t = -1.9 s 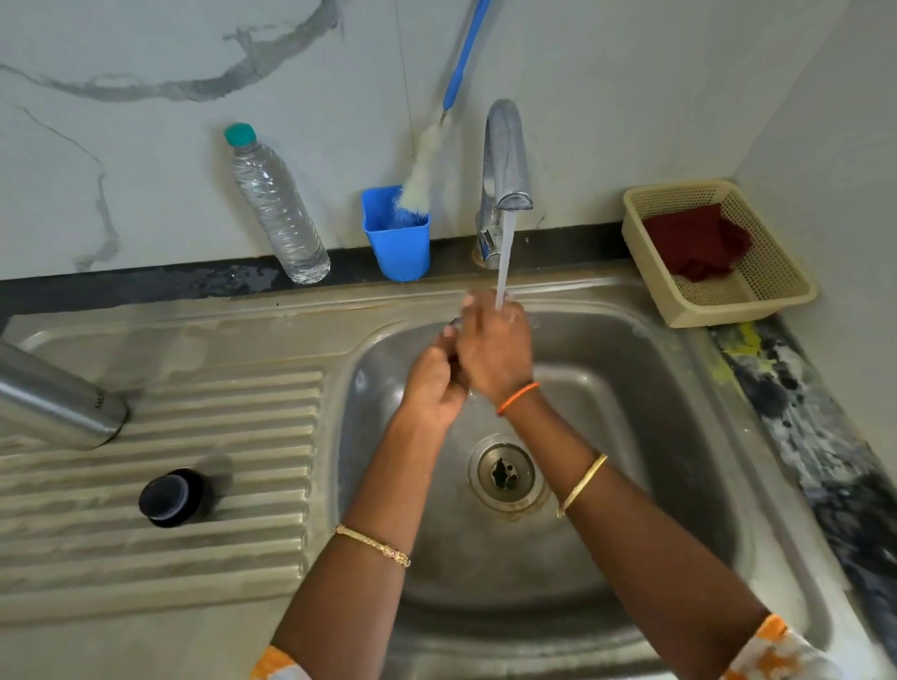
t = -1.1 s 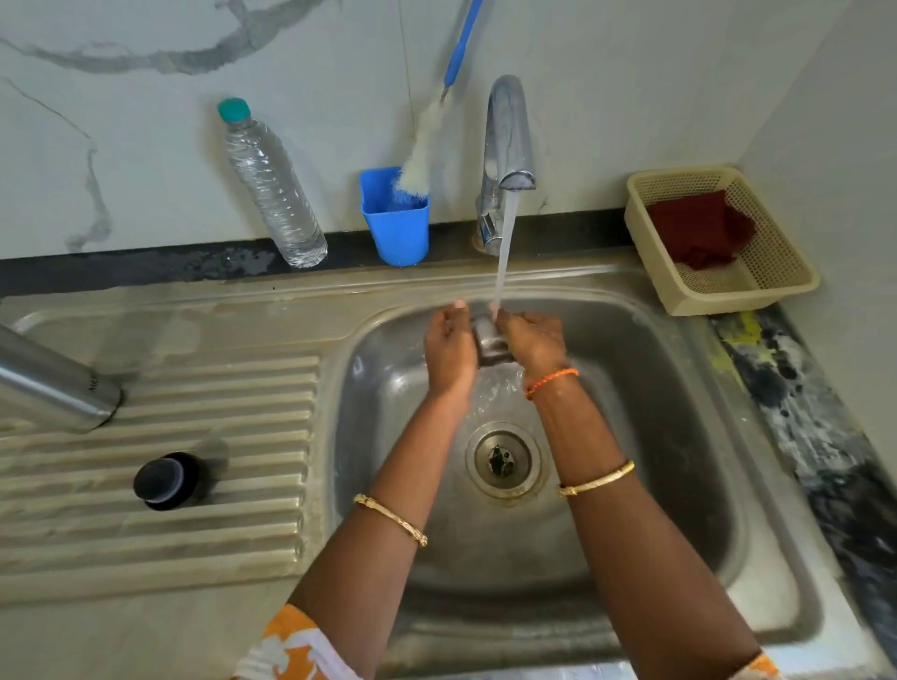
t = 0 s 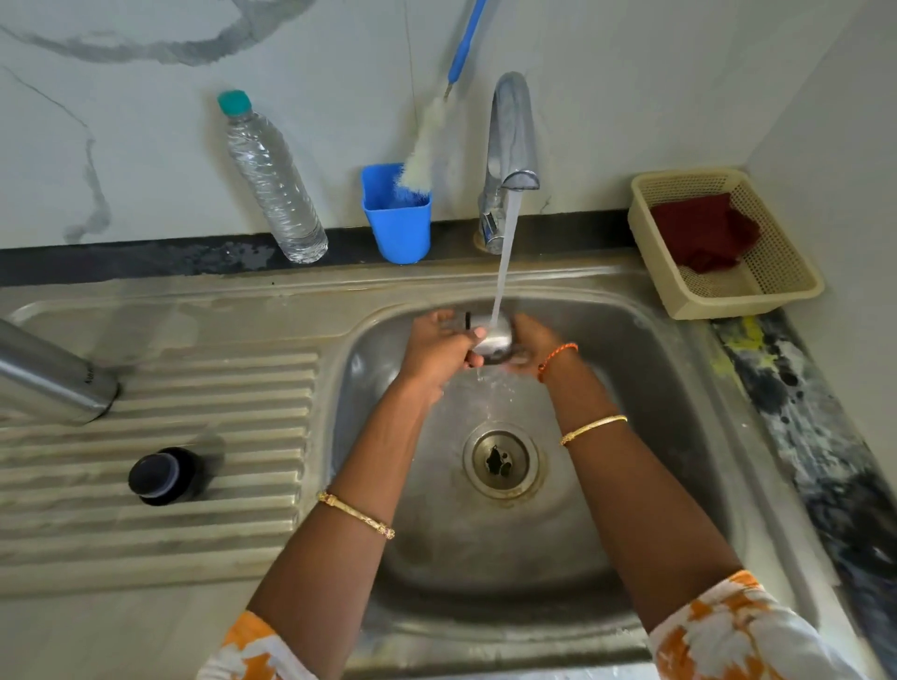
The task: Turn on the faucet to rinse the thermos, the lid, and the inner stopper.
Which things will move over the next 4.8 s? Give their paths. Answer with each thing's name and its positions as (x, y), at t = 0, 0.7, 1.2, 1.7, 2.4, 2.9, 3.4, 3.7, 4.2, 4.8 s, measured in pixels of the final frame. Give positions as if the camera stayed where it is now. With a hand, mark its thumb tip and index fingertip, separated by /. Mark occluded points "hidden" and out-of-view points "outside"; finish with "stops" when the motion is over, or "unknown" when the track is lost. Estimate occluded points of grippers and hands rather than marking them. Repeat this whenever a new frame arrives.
steel thermos lid cup: (489, 338) (476, 354) (479, 366) (475, 488) (161, 393) (152, 387) stops
black inner stopper: (164, 475) (164, 475) (164, 475) (164, 475) (164, 475) (164, 475) (164, 475) (163, 472) (197, 565) (459, 505)
left hand: (480, 331)/(470, 318) (465, 350)/(463, 341) (448, 357)/(448, 369) (391, 470)/(415, 431) (69, 505)/(74, 481) (61, 484)/(72, 463) (73, 492)/(81, 475) (57, 512)/(65, 495) (142, 602)/(140, 527) (454, 526)/(448, 473)
right hand: (499, 314)/(485, 332) (491, 214)/(501, 234) (451, 380)/(468, 334) (454, 479)/(474, 472) (142, 418)/(180, 366) (130, 412)/(167, 350) (100, 466)/(178, 399) (135, 499)/(170, 444) (183, 558)/(210, 529) (464, 473)/(454, 488)

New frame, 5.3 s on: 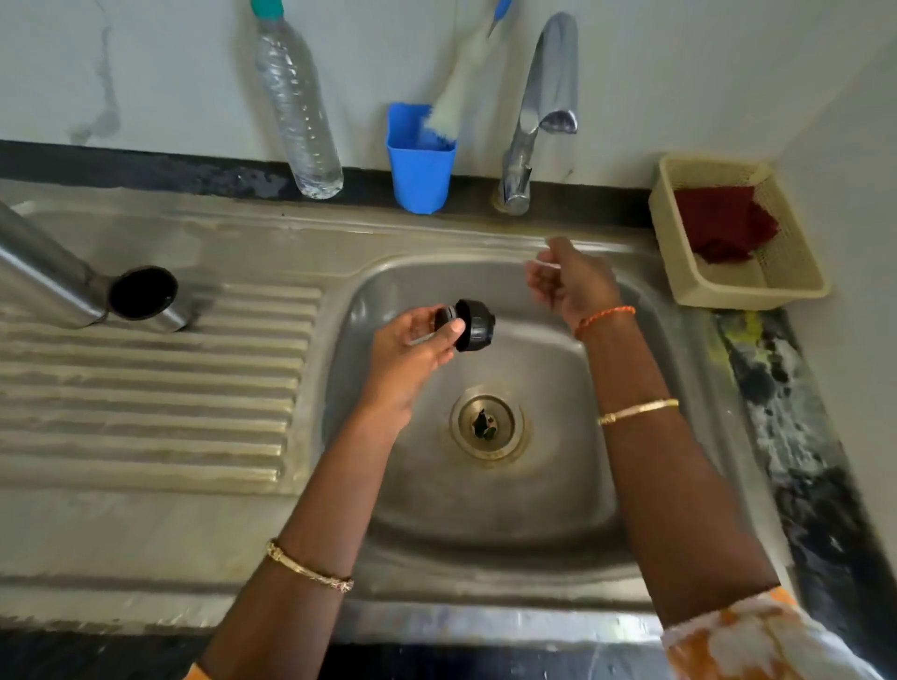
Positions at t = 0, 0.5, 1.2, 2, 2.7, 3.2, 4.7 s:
black inner stopper: (467, 325) (483, 281) (505, 282) (501, 277) (483, 260) (493, 274) (478, 304)
left hand: (458, 324)/(448, 312) (470, 280)/(466, 277) (492, 274)/(492, 279) (500, 273)/(491, 251) (459, 266)/(477, 263) (471, 280)/(497, 288) (456, 299)/(462, 284)
right hand: (544, 236)/(536, 260) (523, 172)/(505, 191) (514, 170)/(503, 194) (486, 305)/(498, 262) (457, 277)/(473, 243) (501, 277)/(508, 245) (471, 318)/(504, 274)

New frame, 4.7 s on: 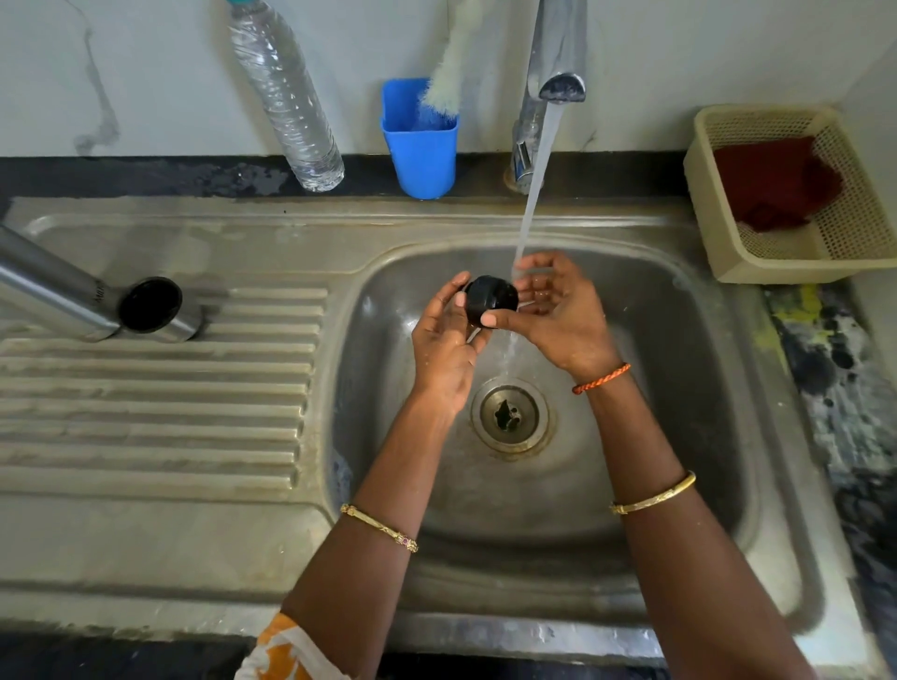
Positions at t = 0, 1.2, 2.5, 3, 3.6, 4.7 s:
black inner stopper: (489, 300) (513, 260) (479, 293) (482, 348) (503, 426) (100, 376)
left hand: (466, 295)/(471, 279) (493, 265)/(488, 254) (466, 285)/(499, 292) (473, 322)/(491, 337) (418, 418)/(417, 383) (82, 406)/(89, 384)
right hand: (482, 316)/(516, 265) (504, 272)/(550, 244) (517, 145)/(525, 184) (476, 371)/(477, 309) (489, 426)/(519, 403) (120, 399)/(149, 348)

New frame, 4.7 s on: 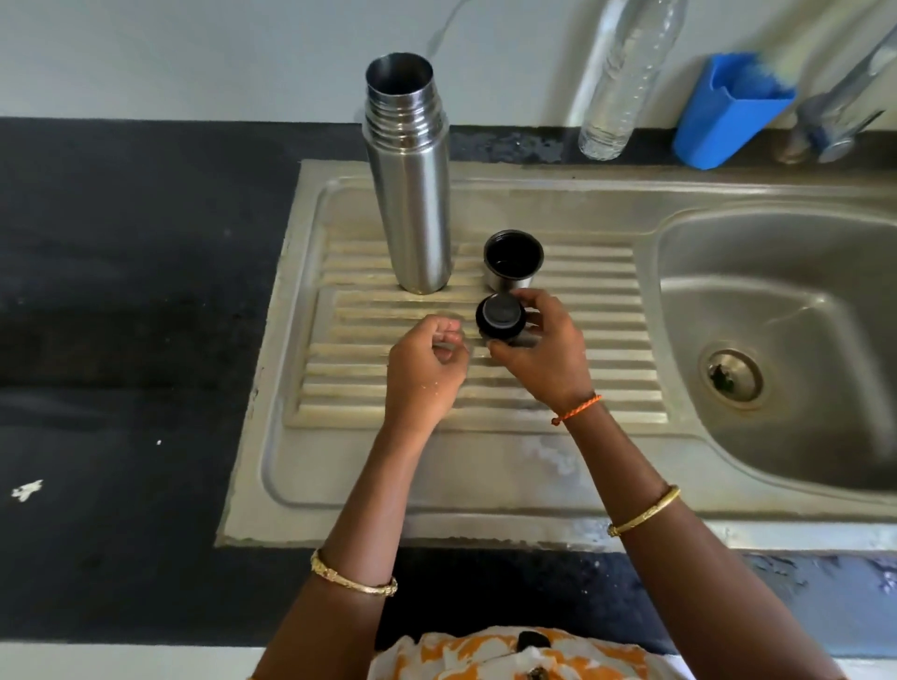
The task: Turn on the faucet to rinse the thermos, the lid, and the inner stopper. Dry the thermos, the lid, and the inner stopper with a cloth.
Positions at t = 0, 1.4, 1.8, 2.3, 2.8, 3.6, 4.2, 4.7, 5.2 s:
steel thermos body: (411, 182) (411, 182) (411, 182) (411, 182) (411, 182) (411, 182) (411, 182) (414, 185) (599, 269)
red cloth: outside outside outside outside outside outside (627, 285) (593, 246) (808, 239)
left hand: (458, 349)/(460, 328) (850, 353)/(823, 302) outside outside outside outside (495, 273)/(405, 225) (461, 208)/(405, 140) (678, 280)/(655, 203)
right hand: (490, 342)/(513, 296) (874, 363)/(876, 333) outside outside outside outside (640, 252)/(597, 247) (598, 221)/(586, 218) (808, 214)/(832, 215)

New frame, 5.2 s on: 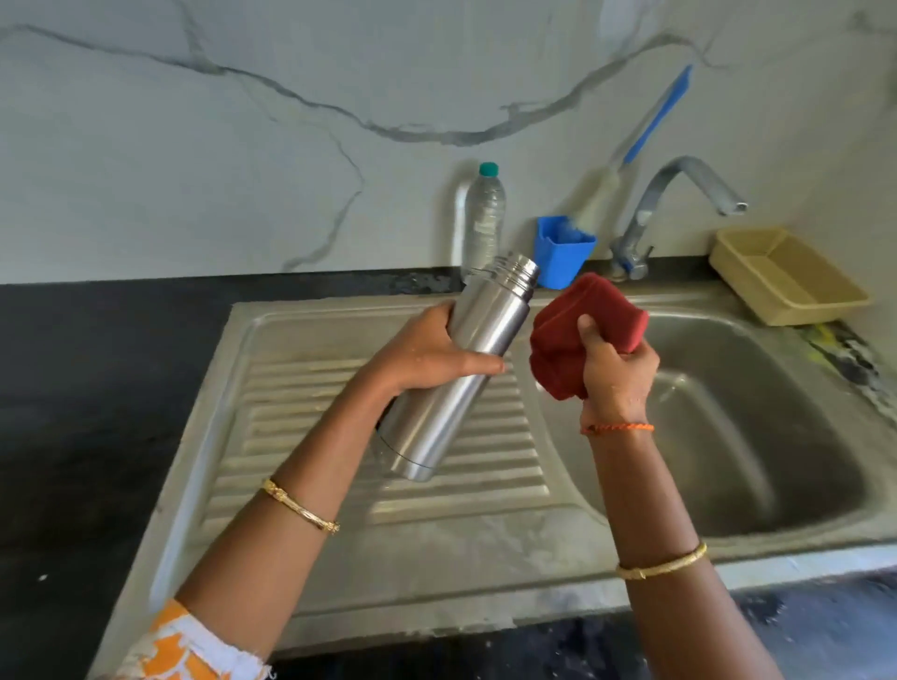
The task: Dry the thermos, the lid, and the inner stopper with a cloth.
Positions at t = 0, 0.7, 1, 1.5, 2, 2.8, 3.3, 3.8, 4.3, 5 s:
steel thermos body: (455, 367) (657, 403) (719, 359) (675, 359) (654, 348) (677, 361) (701, 368) (683, 360) (738, 349) (691, 355)
red cloth: (584, 332) (752, 349) (762, 393) (787, 318) (755, 314) (784, 295) (799, 312) (751, 289) (775, 259) (766, 255)
left hand: (504, 369)/(485, 317) (725, 418)/(674, 357) (781, 394)/(750, 317) (726, 387)/(708, 321) (707, 380)/(679, 308) (721, 404)/(712, 330) (773, 381)/(714, 324) (738, 353)/(690, 317) (802, 348)/(758, 316) (766, 350)/(708, 319)
right hand: (582, 316)/(592, 316) (772, 388)/(764, 308) (772, 402)/(750, 376) (792, 327)/(779, 292) (760, 325)/(746, 283) (790, 310)/(743, 283) (781, 320)/(788, 286) (747, 288)/(749, 265) (765, 236)/(728, 236) (756, 269)/(767, 223)

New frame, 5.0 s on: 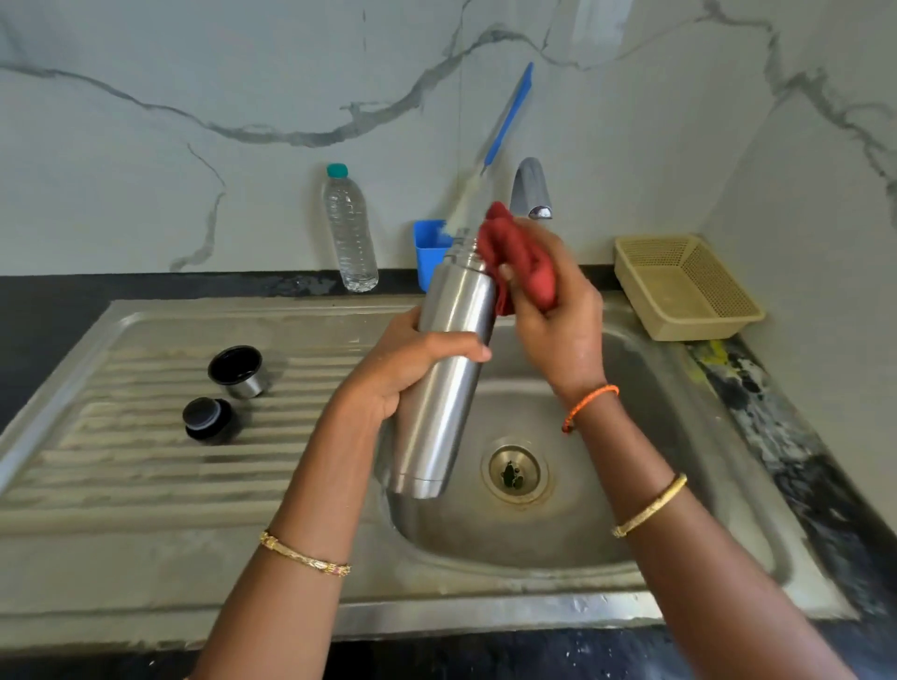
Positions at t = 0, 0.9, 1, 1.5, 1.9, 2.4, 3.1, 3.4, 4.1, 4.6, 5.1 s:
steel thermos body: (446, 365) (463, 346) (458, 344) (445, 322) (448, 343) (455, 358) (477, 385) (475, 394) (478, 395) (477, 405) (471, 385)
red cloth: (516, 258) (502, 311) (492, 313) (508, 355) (453, 300) (453, 300) (480, 297) (495, 355) (467, 320) (481, 343) (492, 362)
left hand: (494, 361)/(477, 327) (500, 311)/(465, 295) (442, 281)/(458, 287) (417, 249)/(456, 275) (418, 260)/(474, 270) (402, 287)/(463, 288) (438, 303)/(483, 313) (440, 309)/(486, 325) (415, 311)/(467, 315) (418, 321)/(471, 334) (453, 286)/(453, 320)
right hand: (509, 273)/(513, 224) (489, 313)/(490, 281) (482, 313)/(481, 277) (497, 352)/(500, 318) (451, 314)/(451, 262) (438, 298)/(438, 260) (467, 306)/(469, 266) (476, 364)/(487, 323) (453, 329)/(449, 295) (460, 344)/(463, 309) (474, 367)/(486, 324)

